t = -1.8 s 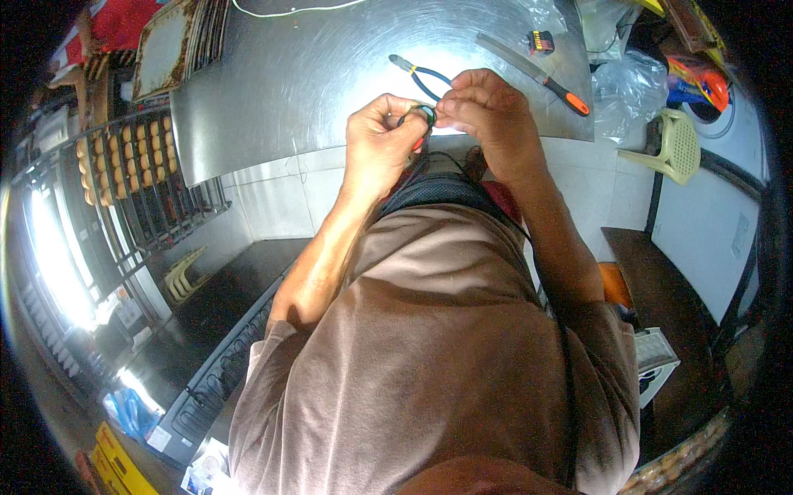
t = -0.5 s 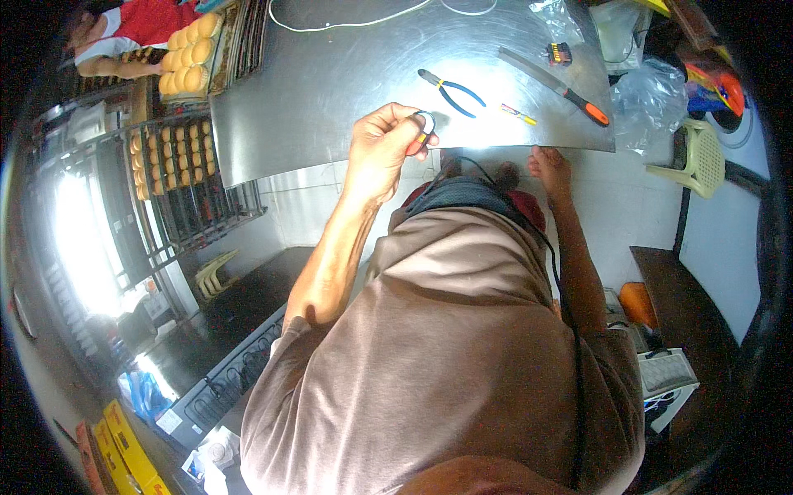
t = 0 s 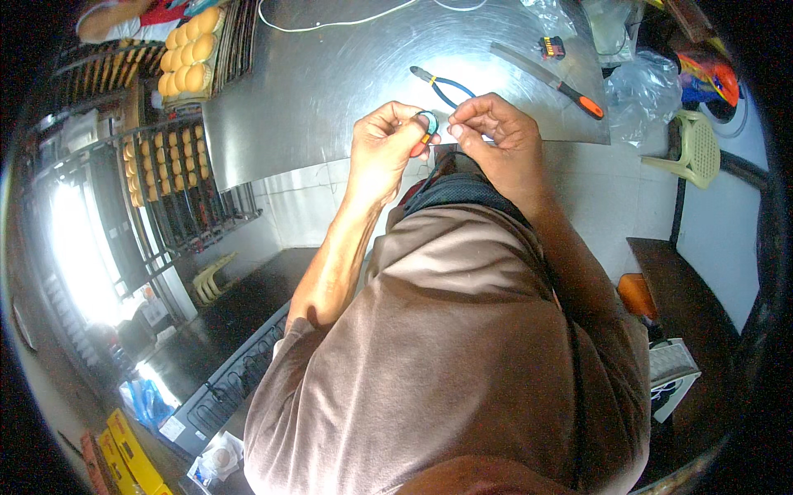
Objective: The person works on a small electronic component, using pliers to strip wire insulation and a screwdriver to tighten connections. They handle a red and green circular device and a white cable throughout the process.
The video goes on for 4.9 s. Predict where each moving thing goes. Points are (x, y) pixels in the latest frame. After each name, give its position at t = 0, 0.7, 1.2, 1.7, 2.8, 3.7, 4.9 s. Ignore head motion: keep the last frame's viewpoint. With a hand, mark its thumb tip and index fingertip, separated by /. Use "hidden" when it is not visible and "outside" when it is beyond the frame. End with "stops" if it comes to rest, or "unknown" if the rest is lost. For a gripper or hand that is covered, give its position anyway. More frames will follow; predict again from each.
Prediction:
small black, red and green circular device: (425, 126) (421, 140) (403, 143) (419, 109) (414, 89) (418, 97) (414, 101)
small yellow glue tube: (512, 109) (512, 109) (507, 102) (500, 84) (436, 80) (439, 90) (444, 95)
left hand: (424, 118)/(428, 121) (415, 127)/(424, 131) (395, 136)/(405, 137) (417, 100)/(421, 104) (419, 89)/(412, 82) (423, 97)/(414, 90) (423, 102)/(417, 96)
right hand: (458, 132)/(458, 119) (529, 92)/(529, 86) (504, 106)/(510, 87) (498, 93)/(497, 92) (437, 85)/(430, 103) (438, 92)/(434, 112) (441, 97)/(435, 114)

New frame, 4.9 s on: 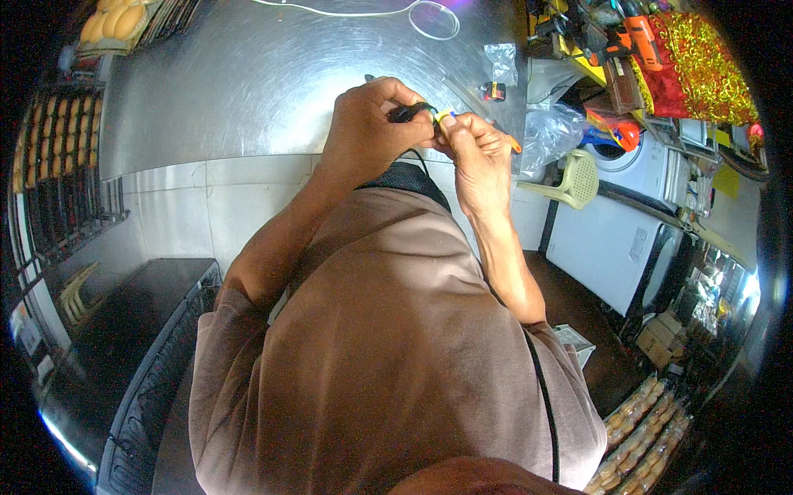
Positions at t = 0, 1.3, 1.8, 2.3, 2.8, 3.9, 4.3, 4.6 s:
small black, red and green circular device: (414, 114) (412, 110) (412, 109) (420, 107) (424, 108) (414, 113) (383, 106) (377, 104)
small yellow glue tube: (445, 118) (449, 112) (448, 108) (466, 127) (463, 113) (444, 131) (448, 126) (448, 126)
left hand: (426, 118)/(415, 110) (421, 112)/(414, 109) (422, 112)/(413, 110) (422, 103)/(419, 108) (426, 104)/(422, 109) (416, 106)/(416, 108) (382, 99)/(383, 106) (378, 96)/(379, 103)
right hand: (447, 119)/(435, 132) (449, 114)/(436, 127) (447, 113)/(435, 126) (463, 116)/(450, 128) (458, 112)/(448, 129) (445, 139)/(446, 129) (445, 153)/(453, 146) (466, 167)/(462, 178)

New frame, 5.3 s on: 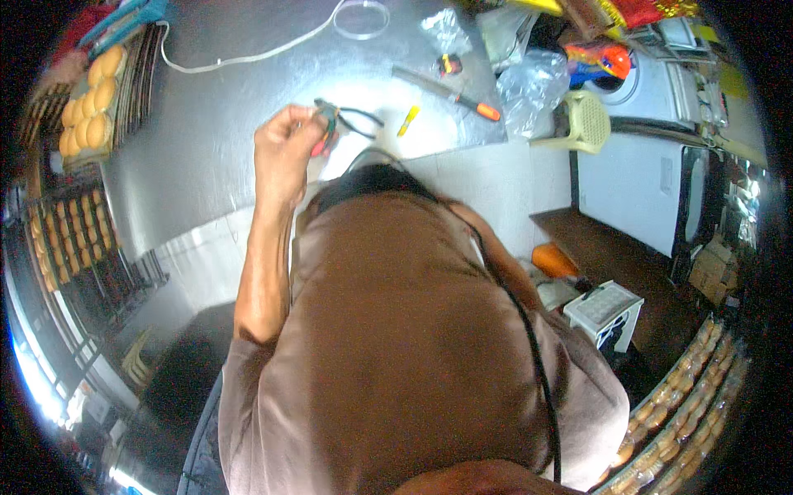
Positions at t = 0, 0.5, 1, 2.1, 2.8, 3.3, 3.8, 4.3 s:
small black, red and green circular device: (326, 126) (327, 121) (318, 130) (380, 12) (375, 17) (368, 20) stops
left hand: (320, 119)/(324, 122) (322, 107)/(324, 111) (313, 122)/(319, 125) (381, 5)/(382, 5) (381, 15)/(376, 8) (379, 25)/(373, 17) stops
right hand: (450, 205)/(434, 195) (492, 116)/(504, 93) (418, 121)/(405, 112) (422, 129)/(420, 119) (413, 26)/(412, 16) (387, 21)/(400, 23) stops

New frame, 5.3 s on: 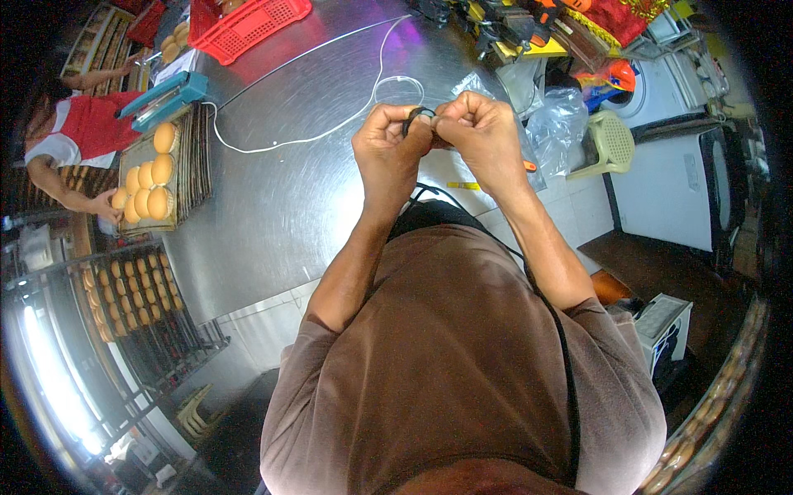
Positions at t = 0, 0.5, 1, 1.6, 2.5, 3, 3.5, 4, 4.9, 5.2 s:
small black, red and green circular device: (421, 120) (419, 124) (408, 138) (412, 163) (410, 183) (392, 221) (429, 196) (431, 195) (432, 234) (434, 223)
small yellow glue tube: (463, 186) (463, 186) (463, 186) (463, 186) (463, 186) (458, 182) (462, 173) (449, 196) (455, 221) (460, 203)
left hand: (423, 118)/(423, 115) (420, 121)/(420, 118) (399, 126)/(406, 126) (404, 151)/(409, 153) (402, 172)/(407, 173) (391, 211)/(393, 211) (429, 189)/(434, 187) (434, 186)/(443, 179) (437, 224)/(447, 218) (439, 216)/(451, 209)
right hand: (436, 121)/(441, 124) (432, 123)/(437, 126) (426, 139)/(434, 139) (437, 172)/(441, 170) (459, 168)/(462, 169) (467, 190)/(469, 177) (469, 180)/(471, 183) (450, 197)/(446, 204) (460, 215)/(455, 223) (476, 190)/(471, 219)

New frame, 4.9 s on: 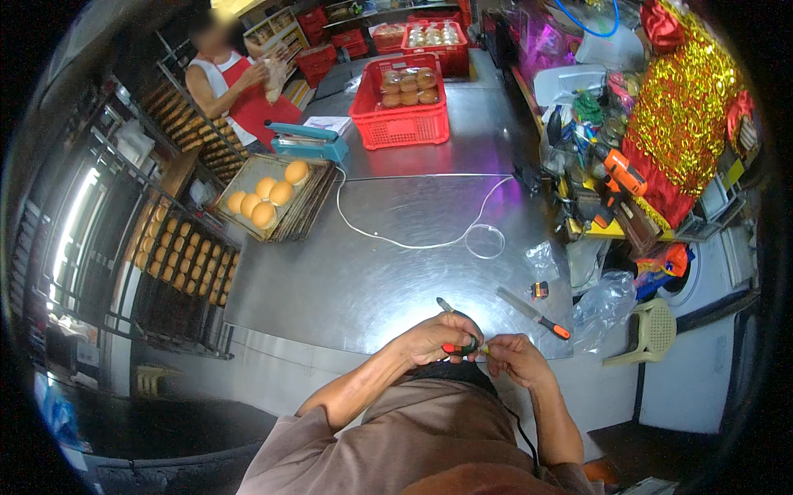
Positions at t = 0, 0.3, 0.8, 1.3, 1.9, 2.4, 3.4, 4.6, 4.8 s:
small black, red and green circular device: (462, 348) (467, 335) (466, 328) (462, 333) (474, 336) (491, 328) (485, 302) stops
small yellow glue tube: (484, 350) (493, 334) (498, 330) (490, 336) (494, 328) (507, 334) (531, 315) stops
left hand: (469, 342)/(479, 340) (473, 330)/(484, 330) (466, 321)/(477, 322) (466, 326)/(475, 329) (479, 333)/(486, 332) (498, 326)/(499, 327) (490, 300)/(486, 297) stops
right hand: (490, 346)/(484, 352) (509, 327)/(496, 350) (497, 329)/(490, 328) (502, 334)/(485, 335) (504, 323)/(490, 328) (509, 327)/(500, 320) (520, 320)/(526, 309) stops

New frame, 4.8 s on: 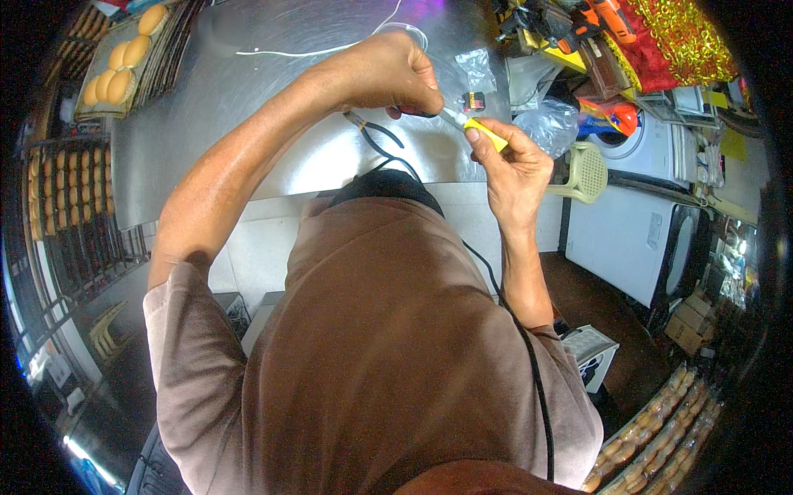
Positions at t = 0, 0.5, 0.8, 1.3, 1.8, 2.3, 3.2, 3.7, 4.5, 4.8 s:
small black, red and green circular device: (419, 111) (418, 112) (417, 111) (416, 105) (415, 98) (416, 101) (415, 96) (406, 92) (401, 53) (381, 12)
small yellow glue tube: (481, 131) (479, 132) (478, 131) (474, 130) (471, 128) (472, 130) (469, 127) (464, 125) (376, 90) (373, 64)
left hand: (428, 110)/(422, 107) (429, 111)/(421, 107) (428, 110)/(420, 106) (427, 104)/(417, 102) (425, 97)/(414, 93) (431, 102)/(420, 97) (432, 98)/(420, 93) (422, 93)/(409, 90) (447, 57)/(375, 46) outside/(367, 16)
right hand: (470, 135)/(474, 124) (469, 135)/(474, 124) (467, 134)/(472, 123) (464, 133)/(467, 123) (460, 129)/(462, 120) (462, 130)/(463, 122) (462, 128)/(462, 121) (479, 130)/(459, 117) (399, 95)/(366, 85) (399, 69)/(362, 61)

